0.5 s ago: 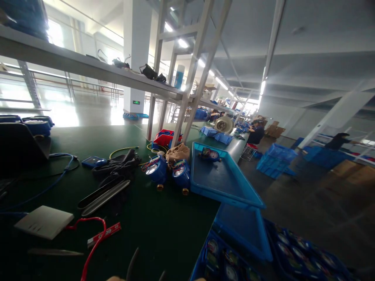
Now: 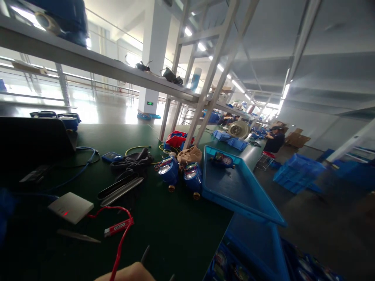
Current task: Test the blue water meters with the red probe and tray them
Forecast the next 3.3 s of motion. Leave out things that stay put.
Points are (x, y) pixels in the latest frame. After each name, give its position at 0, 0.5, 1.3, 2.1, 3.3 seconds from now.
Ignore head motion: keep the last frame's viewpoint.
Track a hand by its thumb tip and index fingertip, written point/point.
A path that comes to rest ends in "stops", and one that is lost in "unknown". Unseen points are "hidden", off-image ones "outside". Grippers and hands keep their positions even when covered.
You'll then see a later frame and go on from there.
red cable probe with grey plug: (111, 251) (115, 252) outside outside outside

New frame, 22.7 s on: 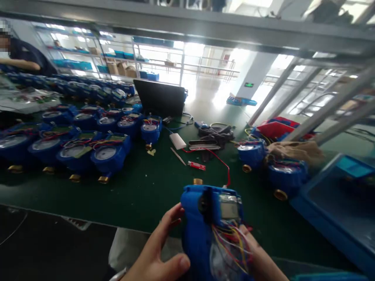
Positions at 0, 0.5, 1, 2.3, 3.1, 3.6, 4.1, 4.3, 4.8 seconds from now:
blue water meter with LCD: (212, 234) (152, 192) (153, 193) (143, 186) (145, 187) (146, 188) stops
red-handled cutting pliers: (199, 204) (199, 204) (199, 204) hidden hidden (164, 202) (165, 206) (175, 206) (198, 199)
left hand: (184, 256)/(181, 206) (141, 184)/(138, 178) (141, 181)/(140, 177) (123, 186)/(131, 185) (128, 198)/(134, 198) (129, 202)/(136, 200) (131, 201)/(136, 200) (128, 205)/(134, 205) (128, 187)/(127, 174)
right hand: (215, 221)/(201, 216) (157, 179)/(158, 176) (158, 175)/(162, 168) unknown

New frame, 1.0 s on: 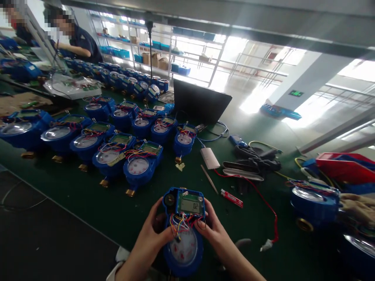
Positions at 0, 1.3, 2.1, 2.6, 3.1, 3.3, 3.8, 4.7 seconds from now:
red-handled cutting pliers: (233, 254) hidden hidden (199, 254) (200, 258) (213, 266) (234, 250) (234, 250)
red cable probe with grey plug: (271, 243) (271, 243) (271, 243) (271, 243) (271, 243) (271, 243) (273, 241) (222, 209)
left hand: (177, 220)/(166, 197) (157, 225)/(168, 229) (160, 242)/(170, 248) (161, 247)/(171, 251) (164, 247)/(171, 252) (160, 251)/(169, 260) (163, 228)/(163, 208) (183, 215)/(173, 185)

